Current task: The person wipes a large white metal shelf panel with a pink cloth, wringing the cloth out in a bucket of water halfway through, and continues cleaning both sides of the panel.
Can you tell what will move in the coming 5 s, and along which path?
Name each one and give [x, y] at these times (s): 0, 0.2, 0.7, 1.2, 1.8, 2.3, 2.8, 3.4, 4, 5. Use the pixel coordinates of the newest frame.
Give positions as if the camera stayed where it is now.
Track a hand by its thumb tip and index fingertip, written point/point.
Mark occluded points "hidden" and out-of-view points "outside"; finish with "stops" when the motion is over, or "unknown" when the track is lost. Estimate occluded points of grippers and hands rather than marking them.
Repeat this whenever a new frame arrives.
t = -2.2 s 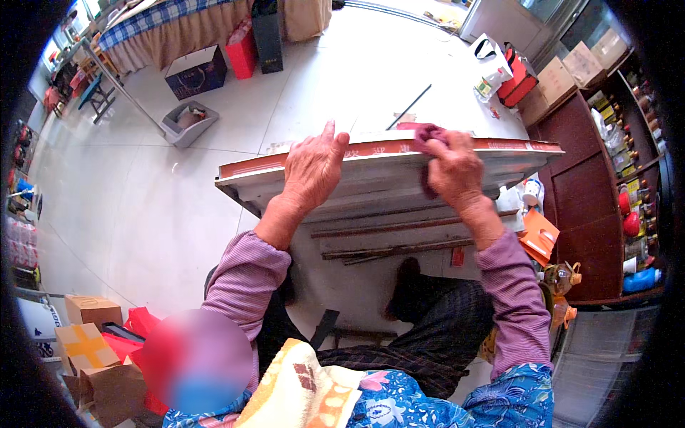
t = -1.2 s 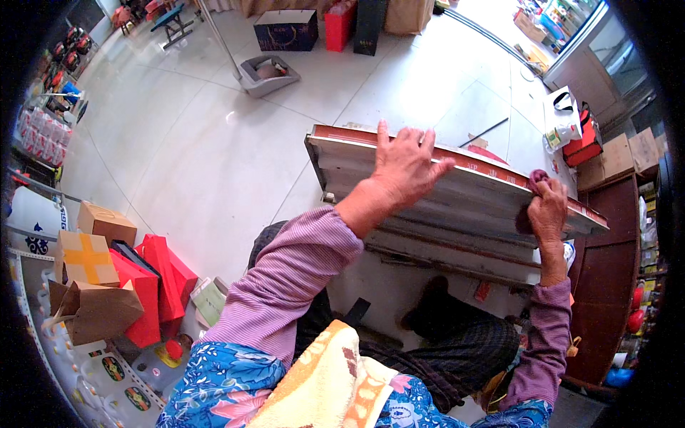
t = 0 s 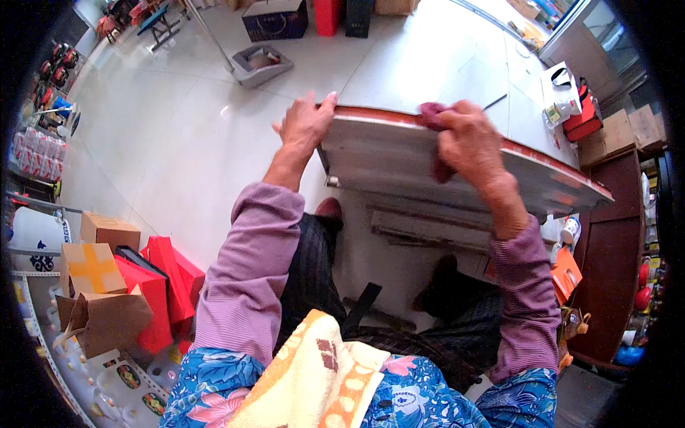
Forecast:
white metal shelf panel with red edge: [455, 168] [454, 165] [454, 160] [458, 161] [456, 159] [449, 156] [464, 160] [462, 163] [470, 166] [467, 169]
dark pink cloth: [437, 131] [469, 128] [460, 154] [401, 144] [393, 168] [427, 181] [446, 187] [385, 188] [459, 207] [514, 216]
left hand: [330, 86]/[329, 95] [392, 100]/[381, 96] [391, 93]/[377, 100] [388, 95]/[375, 99] [388, 94]/[374, 97] [386, 93]/[371, 97] [380, 91]/[366, 96] [373, 83]/[362, 90] [373, 89]/[361, 94] [319, 88]/[317, 94]
right hand: [451, 131]/[441, 122] [486, 140]/[478, 126] [458, 154]/[474, 151] [392, 154]/[395, 143] [387, 166]/[395, 160] [420, 191]/[421, 180] [438, 189]/[443, 179] [383, 182]/[394, 175] [460, 209]/[474, 204] [528, 212]/[530, 210]

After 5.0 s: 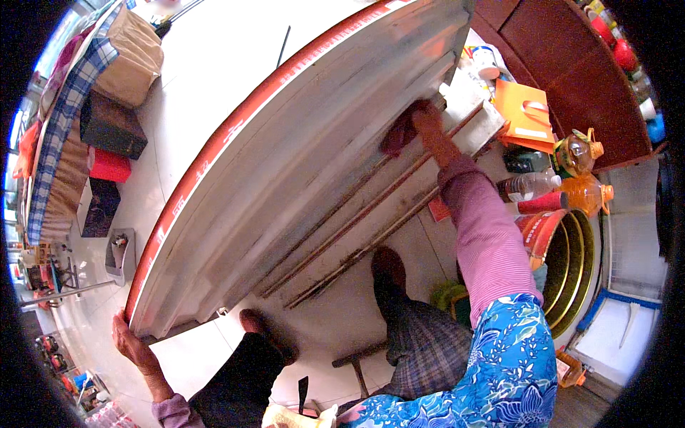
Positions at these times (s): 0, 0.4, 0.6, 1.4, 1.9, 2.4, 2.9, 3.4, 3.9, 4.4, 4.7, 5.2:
white metal shelf panel with red edge: [294, 166] [292, 162] [294, 168] [302, 163] [293, 180] [294, 211] [294, 194] [281, 177] [270, 221] [297, 154] [313, 178] [316, 193]
dark pink cloth: [402, 128] [425, 113] [398, 129] [440, 62] [367, 142] [359, 134] [459, 46] [352, 117] [405, 87] [440, 88] [453, 166] [446, 246]
left hand: [119, 317]/[128, 307] [118, 323]/[126, 312] [117, 322]/[125, 313] [128, 313]/[132, 307] [157, 323]/[135, 317] [162, 326]/[139, 324] [167, 330]/[143, 331] [164, 326]/[143, 329] [159, 327]/[137, 328] [167, 269]/[145, 273] [226, 303]/[214, 296] [265, 305]/[263, 299]
right hand: [412, 108]/[413, 102] [428, 98]/[439, 91] [401, 118]/[417, 99] [448, 66]/[444, 39] [387, 86]/[371, 101] [349, 67]/[363, 75] [466, 22]/[461, 10] [374, 82]/[362, 68] [392, 16]/[402, 18] [454, 40]/[455, 32] [456, 140]/[455, 126] [445, 217]/[441, 212]

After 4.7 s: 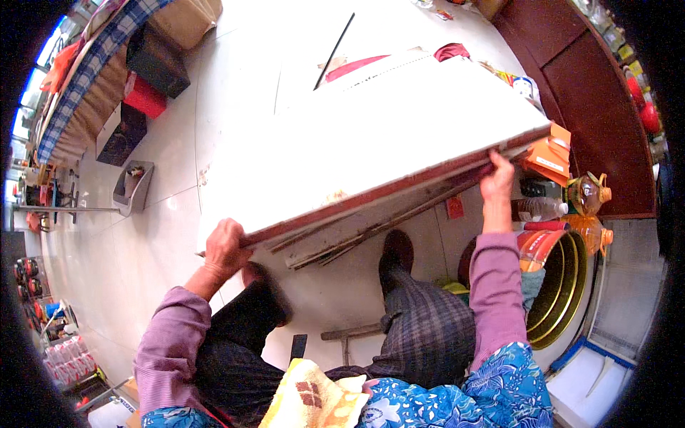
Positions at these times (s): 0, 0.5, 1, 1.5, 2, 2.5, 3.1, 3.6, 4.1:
white metal shelf panel with red edge: [369, 144] [356, 166] [336, 166] [332, 166] [331, 166] [331, 165] [308, 173] [299, 175] [302, 176]
dark pink cloth: [484, 171] [462, 241] [396, 188] [390, 189] [379, 174] [393, 176] [390, 170] [365, 187] [342, 190]
left hand: [247, 245]/[238, 233] [278, 260]/[278, 253] [301, 255]/[298, 249] [295, 259]/[298, 252] [295, 257]/[295, 253] [296, 256]/[297, 251] [300, 255]/[299, 248] [214, 233]/[221, 229] [233, 237]/[235, 237]
right hand: [492, 150]/[493, 138] [467, 214]/[463, 210] [413, 177]/[407, 166] [379, 209]/[372, 197] [409, 150]/[402, 142] [433, 160]/[435, 150] [365, 193]/[358, 176] [349, 175]/[345, 170] [329, 215]/[307, 192]

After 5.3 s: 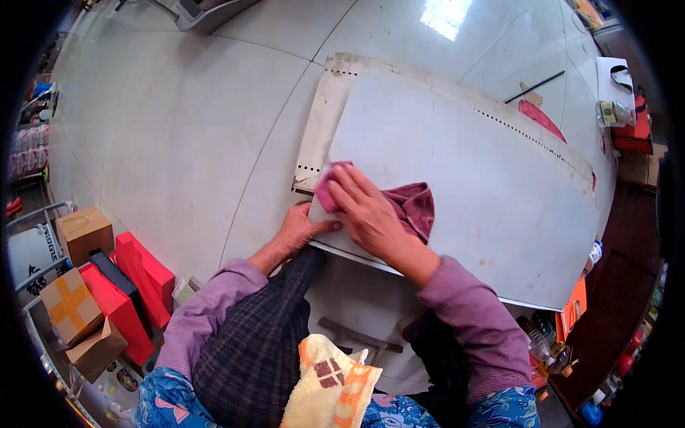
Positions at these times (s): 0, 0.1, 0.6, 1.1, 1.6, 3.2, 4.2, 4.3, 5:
dark pink cloth: [387, 203] [377, 195] [428, 196] [444, 207] [429, 199] [438, 217] [441, 219] [434, 217] [441, 200]
left hand: [336, 224]/[329, 212] [337, 224]/[329, 212] [335, 218]/[331, 215] [333, 205]/[329, 210] [331, 205]/[328, 211] [332, 206]/[324, 212] [341, 190]/[326, 196] [339, 191]/[325, 196] [339, 195]/[322, 201]
right hand: [346, 211]/[335, 184] [333, 183]/[322, 158] [450, 172]/[443, 152] [450, 164]/[448, 151] [431, 168]/[423, 163] [448, 167]/[440, 162] [460, 175]/[459, 167] [446, 181]/[444, 172] [452, 151]/[459, 137]

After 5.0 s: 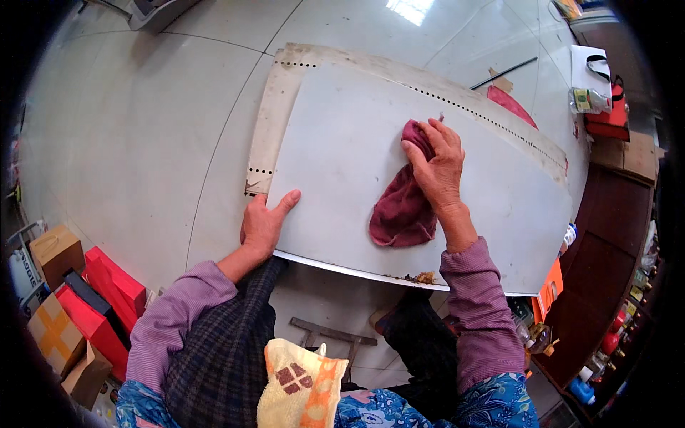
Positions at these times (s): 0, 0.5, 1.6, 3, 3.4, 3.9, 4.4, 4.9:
dark pink cloth: [407, 193] [408, 192] [402, 174] [383, 178] [386, 170] [369, 159] [365, 155] [356, 142]
right hand: [416, 142]/[425, 128] [432, 145]/[435, 139] [405, 142]/[417, 114] [383, 125]/[372, 119] [390, 109]/[381, 103] [364, 102]/[356, 95] [377, 97]/[371, 91] [365, 88]/[355, 76]

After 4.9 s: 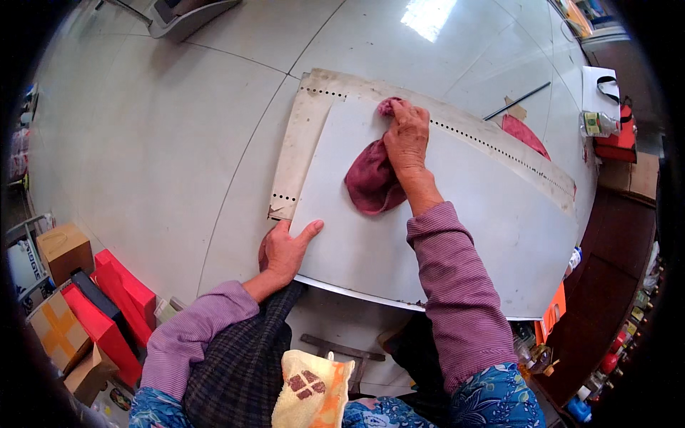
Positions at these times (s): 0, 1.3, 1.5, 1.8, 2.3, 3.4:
white metal shelf panel with red edge: [439, 209] [444, 221] stops
dark pink cloth: [376, 171] [495, 253] [470, 267] [470, 276] [475, 275] [475, 277]
left hand: [313, 226]/[298, 227] [303, 215]/[293, 212] stops
right hand: [386, 118]/[377, 106] [512, 252]/[511, 242] [504, 253]/[504, 246] [506, 252]/[507, 244] [516, 247]/[518, 246] [508, 247]/[509, 241]

